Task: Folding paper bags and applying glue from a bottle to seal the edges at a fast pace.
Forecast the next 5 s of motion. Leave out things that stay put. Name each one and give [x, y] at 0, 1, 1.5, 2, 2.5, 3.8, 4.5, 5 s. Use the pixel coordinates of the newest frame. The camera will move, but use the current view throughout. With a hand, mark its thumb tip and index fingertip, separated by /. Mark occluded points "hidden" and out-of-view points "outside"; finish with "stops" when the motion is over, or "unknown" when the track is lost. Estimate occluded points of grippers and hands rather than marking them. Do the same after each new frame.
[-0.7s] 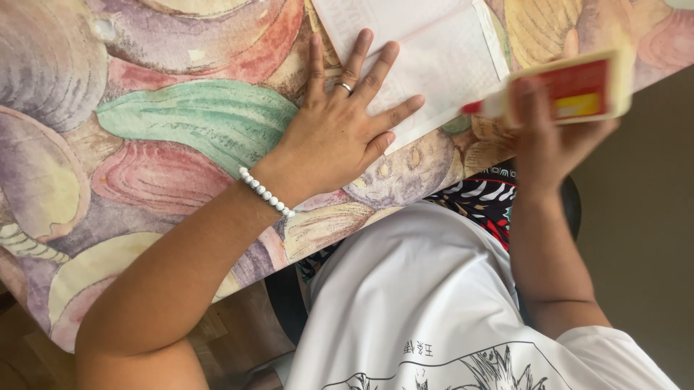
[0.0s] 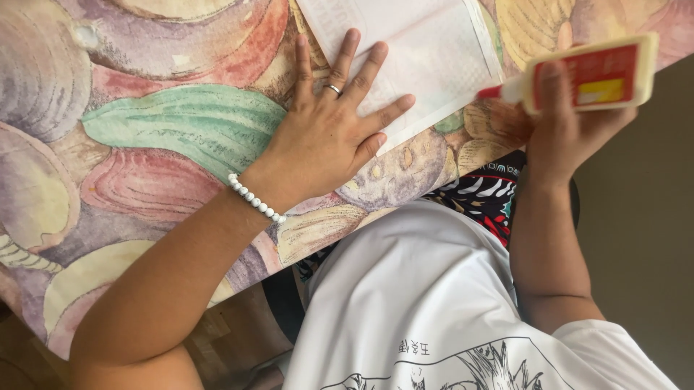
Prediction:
white glue bottle with red label and tip: [575, 79] [590, 4] outside stops
orange and white Waffle Haus paper bag: [407, 56] [405, 55] [423, 52] [431, 189] [443, 104] [441, 60] [455, 101] [428, 95]
left hand: [387, 140]/[415, 101] [387, 147]/[409, 119] [400, 143]/[390, 139] [431, 135]/[432, 157] [409, 108]/[407, 117] [361, 37]/[367, 22] [417, 62]/[411, 57] [362, 64]/[361, 39]
right hand: [554, 61]/[568, 60] outside [465, 58]/outside [476, 170]/[472, 158] [500, 79]/outside [480, 125]/[523, 48] [552, 81]/[642, 10] [495, 39]/outside

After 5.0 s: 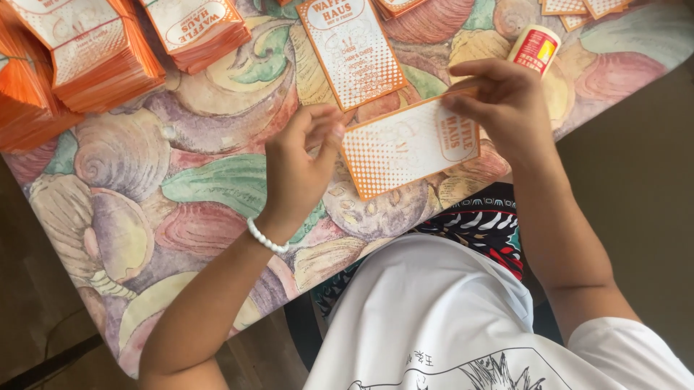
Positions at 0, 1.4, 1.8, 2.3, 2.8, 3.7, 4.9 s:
white glue bottle with red label and tip: [532, 54] [532, 54] [532, 54] [532, 54] [532, 54] [518, 68] [426, 157]
orange and white Waffle Haus paper bag: [410, 146] [418, 145] [465, 84] outside outside outside hidden
orange and white Waffle Haus paper bag: [350, 51] [350, 51] [350, 51] [350, 51] [393, 54] [378, 100] [380, 107]
left hand: [345, 131]/[344, 115] [382, 211]/[383, 164] [396, 237]/[408, 201] [359, 141]/[352, 100] [386, 153]/[377, 101] [369, 174]/[381, 138] [377, 172]/[389, 142]
right hand: [446, 103]/[452, 75] [461, 181]/[492, 133] [526, 103]/[519, 97] [411, 59]/[432, 41] [432, 71]/[435, 73] [510, 52]/[555, 36] [393, 183]/[409, 156]

